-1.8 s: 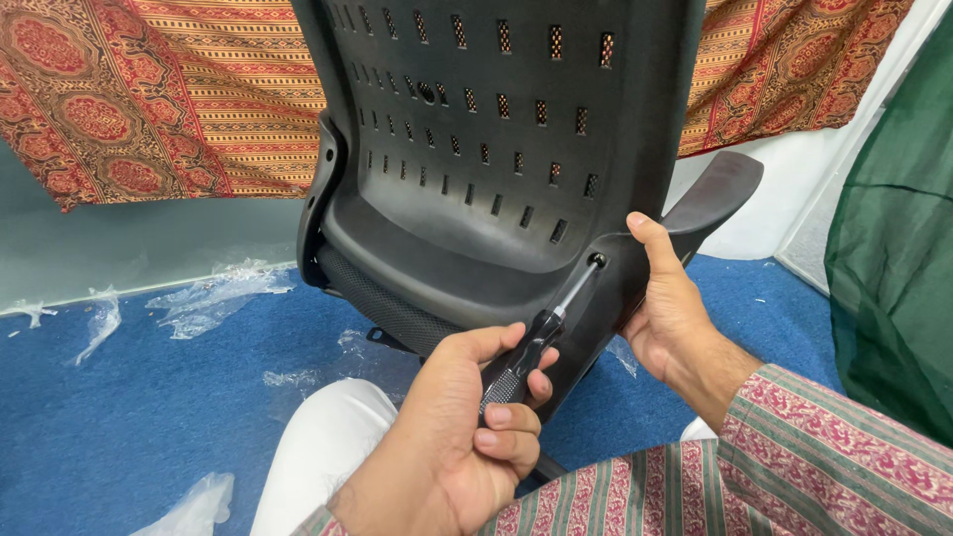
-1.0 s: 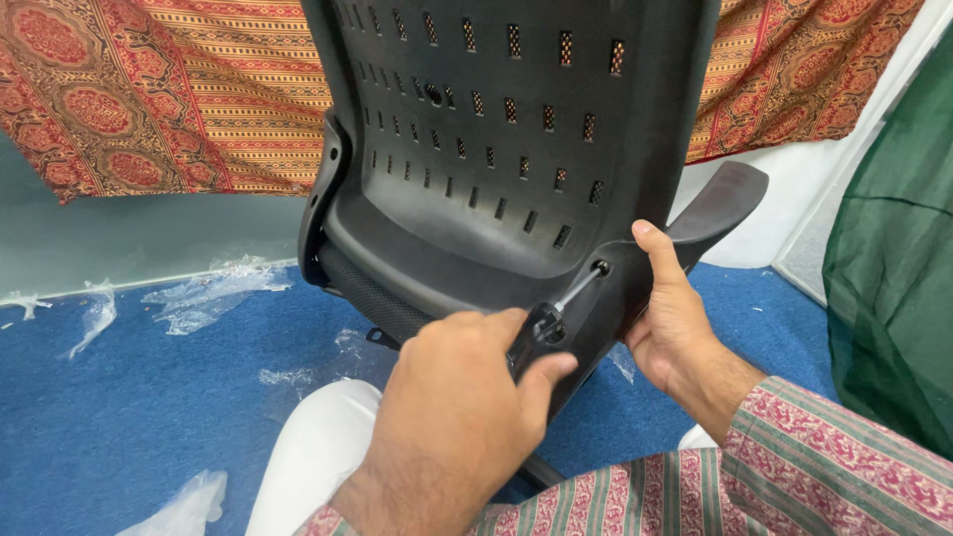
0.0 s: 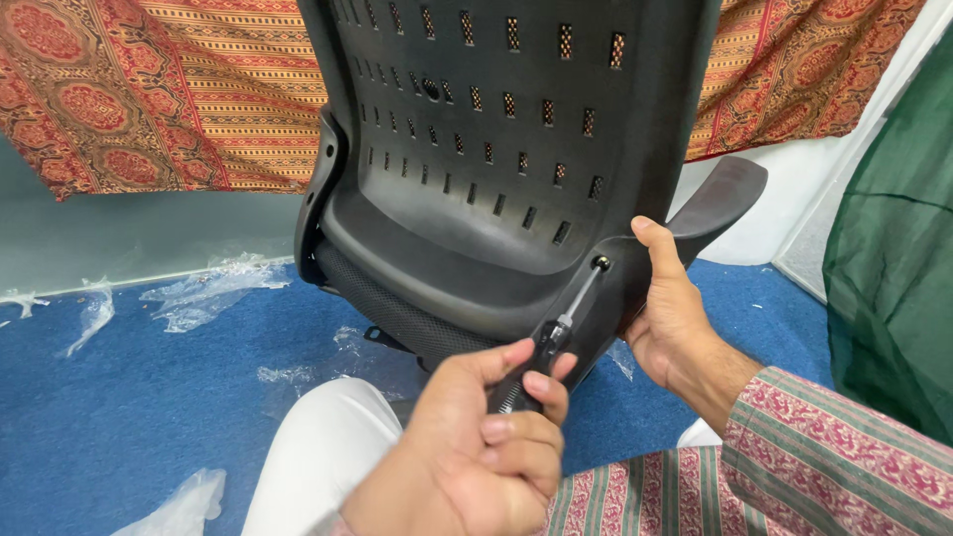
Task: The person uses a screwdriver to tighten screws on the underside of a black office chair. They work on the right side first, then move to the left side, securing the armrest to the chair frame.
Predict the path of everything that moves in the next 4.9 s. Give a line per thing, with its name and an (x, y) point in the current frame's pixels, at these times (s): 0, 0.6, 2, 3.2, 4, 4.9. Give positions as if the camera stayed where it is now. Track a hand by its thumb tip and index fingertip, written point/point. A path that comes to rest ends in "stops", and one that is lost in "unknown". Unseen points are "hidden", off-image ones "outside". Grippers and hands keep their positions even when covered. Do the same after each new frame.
black-handled screwdriver: (546, 347) (527, 339) (520, 322) (518, 325) (519, 325) (522, 333)
left hand: (535, 338)/(561, 361) (521, 345)/(518, 352) (527, 341)/(512, 310) (515, 343)/(481, 323) (522, 344)/(503, 324) (513, 335)/(504, 353)

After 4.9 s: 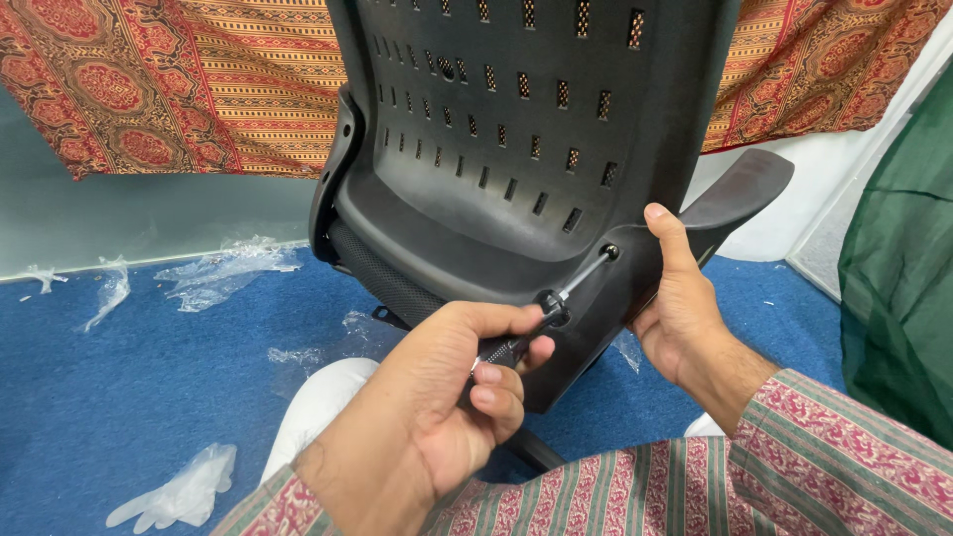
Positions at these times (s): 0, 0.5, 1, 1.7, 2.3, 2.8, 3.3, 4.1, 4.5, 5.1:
black-handled screwdriver: (538, 316) (519, 295) (556, 297) (557, 287) (546, 316) (524, 296) (529, 308) (554, 302) (550, 308) (543, 332)
left hand: (529, 317)/(518, 335) (515, 293)/(497, 289) (582, 310)/(530, 327) (543, 286)/(523, 341) (531, 300)/(556, 337) (517, 312)/(494, 285) (503, 299)/(512, 310) (561, 321)/(537, 337) (526, 298)/(528, 324) (535, 343)/(531, 353)

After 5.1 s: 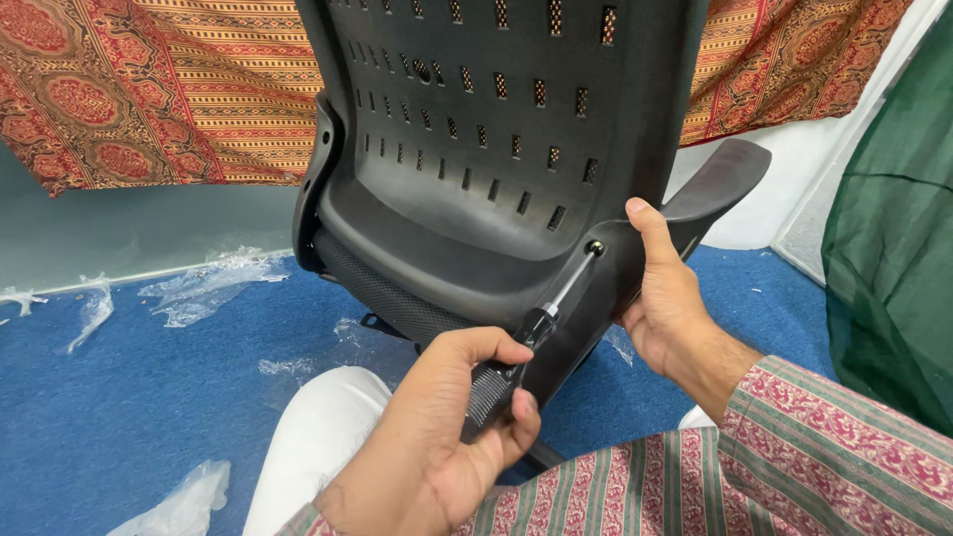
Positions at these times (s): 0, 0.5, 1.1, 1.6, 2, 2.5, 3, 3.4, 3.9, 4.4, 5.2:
black-handled screwdriver: (527, 333) (530, 307) (506, 297) (505, 301) (508, 297) (530, 289) (525, 293) (504, 290) (506, 291) (498, 289) (514, 310)
left hand: (519, 345)/(516, 355) (534, 326)/(519, 321) (502, 310)/(488, 285) (494, 330)/(489, 288) (501, 322)/(493, 279) (503, 290)/(503, 311) (517, 323)/(485, 294) (498, 313)/(473, 254) (482, 327)/(493, 265) (489, 318)/(482, 270) (514, 346)/(502, 342)

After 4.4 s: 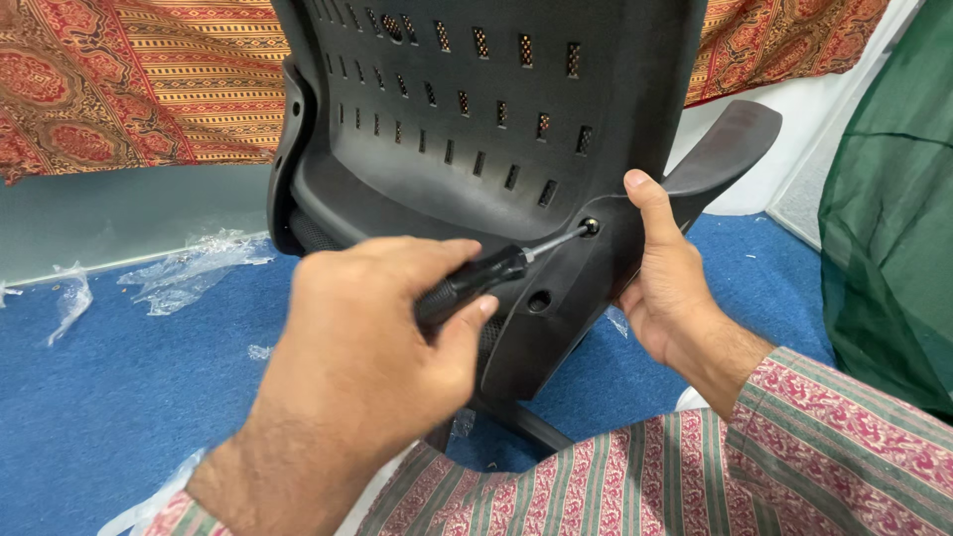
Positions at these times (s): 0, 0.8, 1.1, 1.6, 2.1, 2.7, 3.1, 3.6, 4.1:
black-handled screwdriver: (491, 272) (510, 293) (511, 279) (520, 319) (496, 279) (540, 322) (508, 298) (503, 268) (492, 276)
left hand: (483, 305)/(472, 251) (510, 333)/(498, 328) (493, 290)/(475, 294) (479, 302)/(522, 357) (483, 305)/(464, 300) (510, 306)/(549, 369) (507, 324)/(490, 325) (493, 252)/(465, 270) (483, 322)/(445, 285)

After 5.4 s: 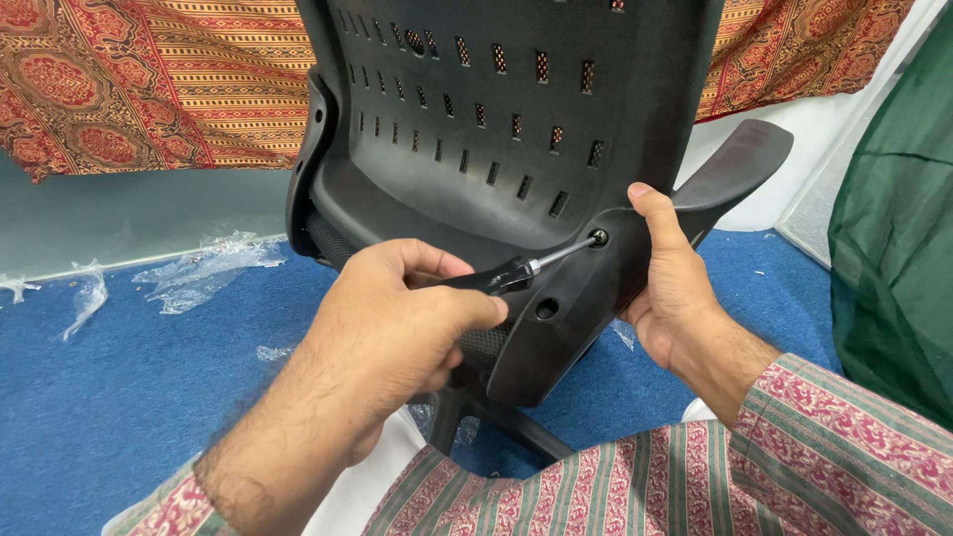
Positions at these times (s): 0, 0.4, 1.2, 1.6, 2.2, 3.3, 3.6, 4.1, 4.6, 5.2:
black-handled screwdriver: (502, 278) (512, 269) (478, 261) (495, 291) (491, 267) (511, 287) (509, 277) (523, 285) (506, 268) (495, 279)
left hand: (492, 304)/(472, 290) (500, 254)/(479, 246) (479, 282)/(444, 237) (472, 261)/(452, 328) (480, 273)/(445, 260) (515, 309)/(464, 269) (504, 299)/(484, 261) (520, 296)/(479, 292) (494, 272)/(466, 253) (492, 303)/(452, 275)

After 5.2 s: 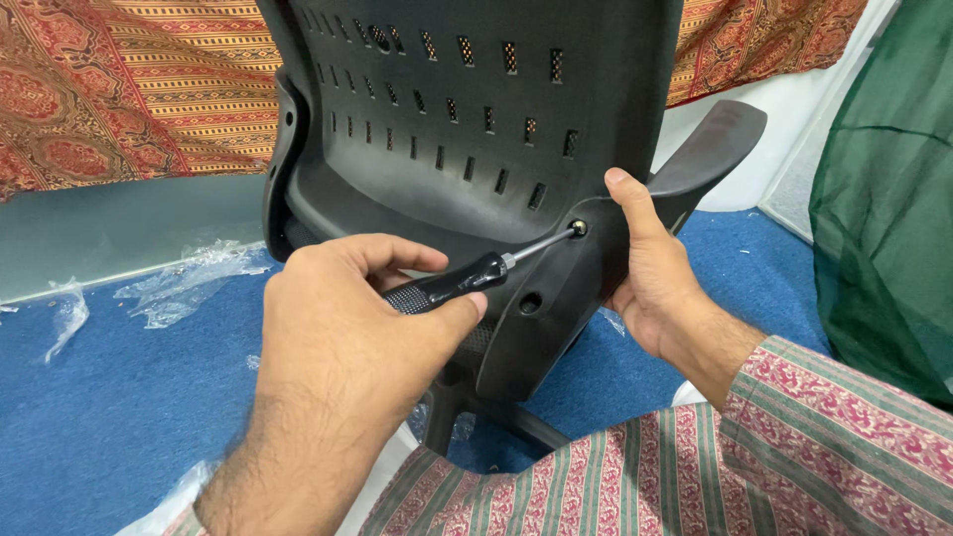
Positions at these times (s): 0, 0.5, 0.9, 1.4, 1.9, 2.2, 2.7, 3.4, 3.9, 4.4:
black-handled screwdriver: (472, 277) (477, 285) (490, 289) (484, 278) (470, 285) (473, 286) (464, 308) (458, 312) (457, 330) (444, 339)
small metal screw: (578, 228) (578, 226) (577, 226) (571, 227) (572, 229) (571, 231) (571, 230) (561, 219) stops
left hand: (469, 303)/(430, 275) (486, 297)/(432, 301) (468, 270)/(446, 287) (469, 281)/(434, 286) (448, 298)/(416, 319) (450, 274)/(436, 330) (439, 275)/(452, 356) (434, 286)/(433, 367) (442, 311)/(426, 388) (425, 327)/(415, 395)
right hand: (620, 175)/(578, 211) (621, 173)/(576, 215) (620, 173)/(576, 213) (619, 173)/(576, 215) (620, 175)/(577, 216) (622, 175)/(580, 214) (623, 174)/(579, 211) (581, 236)/(591, 216) (587, 188)/(583, 186) (575, 194)/(589, 181)

